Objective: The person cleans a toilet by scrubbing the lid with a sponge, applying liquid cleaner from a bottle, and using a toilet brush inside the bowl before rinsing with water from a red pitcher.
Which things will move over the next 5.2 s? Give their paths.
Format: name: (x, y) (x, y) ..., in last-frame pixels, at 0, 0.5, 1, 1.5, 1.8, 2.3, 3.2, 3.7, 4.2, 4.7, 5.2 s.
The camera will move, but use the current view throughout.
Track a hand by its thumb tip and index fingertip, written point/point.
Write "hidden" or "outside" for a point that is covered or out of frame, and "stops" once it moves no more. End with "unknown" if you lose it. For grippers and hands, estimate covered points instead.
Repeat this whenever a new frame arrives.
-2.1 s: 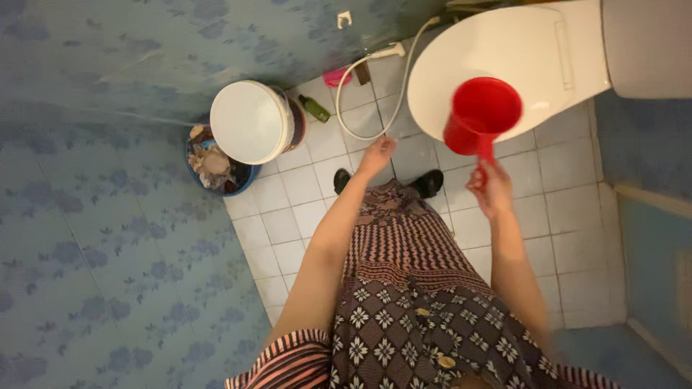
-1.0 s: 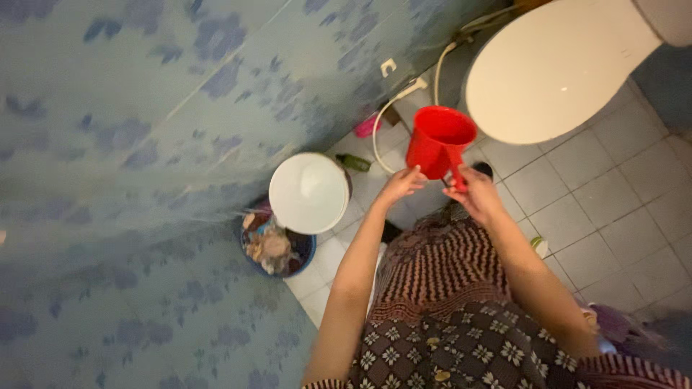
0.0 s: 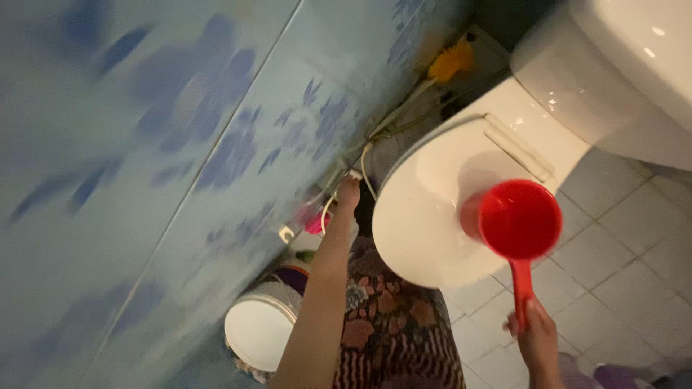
red plastic pitcher with handle: (515, 221) (491, 184) (491, 184) (491, 184) (491, 184) (491, 184) (456, 266) (456, 352) outside (575, 354) (594, 289)
toilet brush with yellow bristles: (447, 65) (447, 65) (441, 62) (459, 73) (477, 57) stops
left hand: (359, 170)/(356, 166) (383, 148)/(380, 150) (393, 120)/(393, 121) (470, 49)/(469, 42) (452, 58)/(441, 29) (387, 135)/(386, 131) (355, 280)/(352, 271) (417, 372)/(423, 370) outside (567, 385)/(559, 388) (594, 313)/(589, 315)
right hand: (525, 297)/(509, 296) (427, 209)/(429, 200) (407, 184)/(406, 176) (404, 189)/(404, 182) (407, 186)/(407, 180) (482, 259)/(499, 255) (450, 323)/(444, 322) outside outside outside (647, 359)/(639, 353)

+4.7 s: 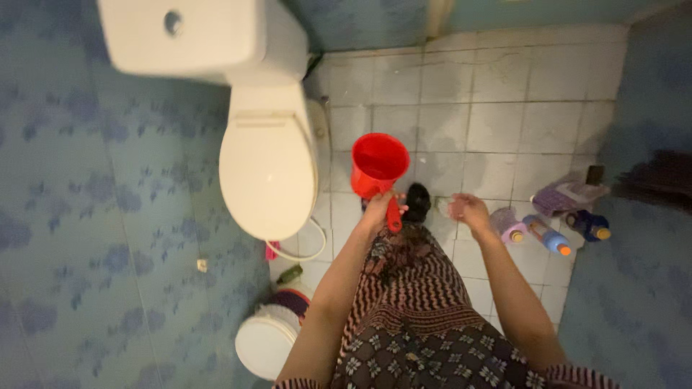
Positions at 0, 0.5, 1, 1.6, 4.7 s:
red plastic pitcher with handle: (378, 166) (402, 120) (398, 100) (401, 88) (270, 246)
left hand: (392, 189)/(396, 195) (419, 130)/(420, 134) (403, 115)/(403, 120) (416, 105)/(420, 111) (280, 249)/(291, 238)
right hand: (453, 195)/(449, 193) (498, 119)/(495, 121) (504, 97)/(503, 95) (505, 14)/(504, 2) (299, 231)/(315, 237)

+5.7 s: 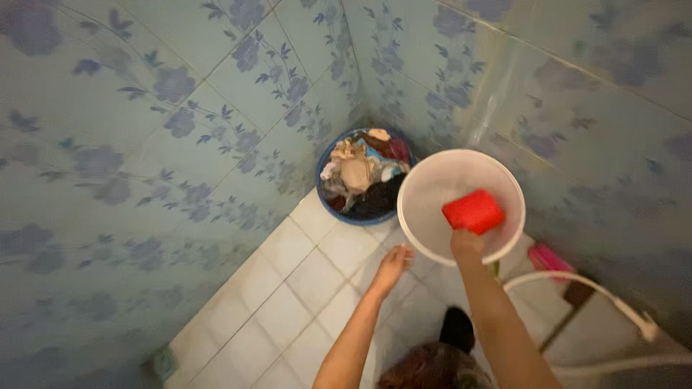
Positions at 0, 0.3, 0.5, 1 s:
red plastic pitcher with handle: (474, 212) (441, 206) (432, 205) (477, 185)
left hand: (403, 245)/(413, 252) (395, 222)/(407, 227) (392, 222)/(404, 227) (406, 259)/(420, 265)
right hand: (452, 235)/(458, 239) (431, 218)/(435, 227) (442, 212)/(442, 225) (506, 253)/(490, 244)

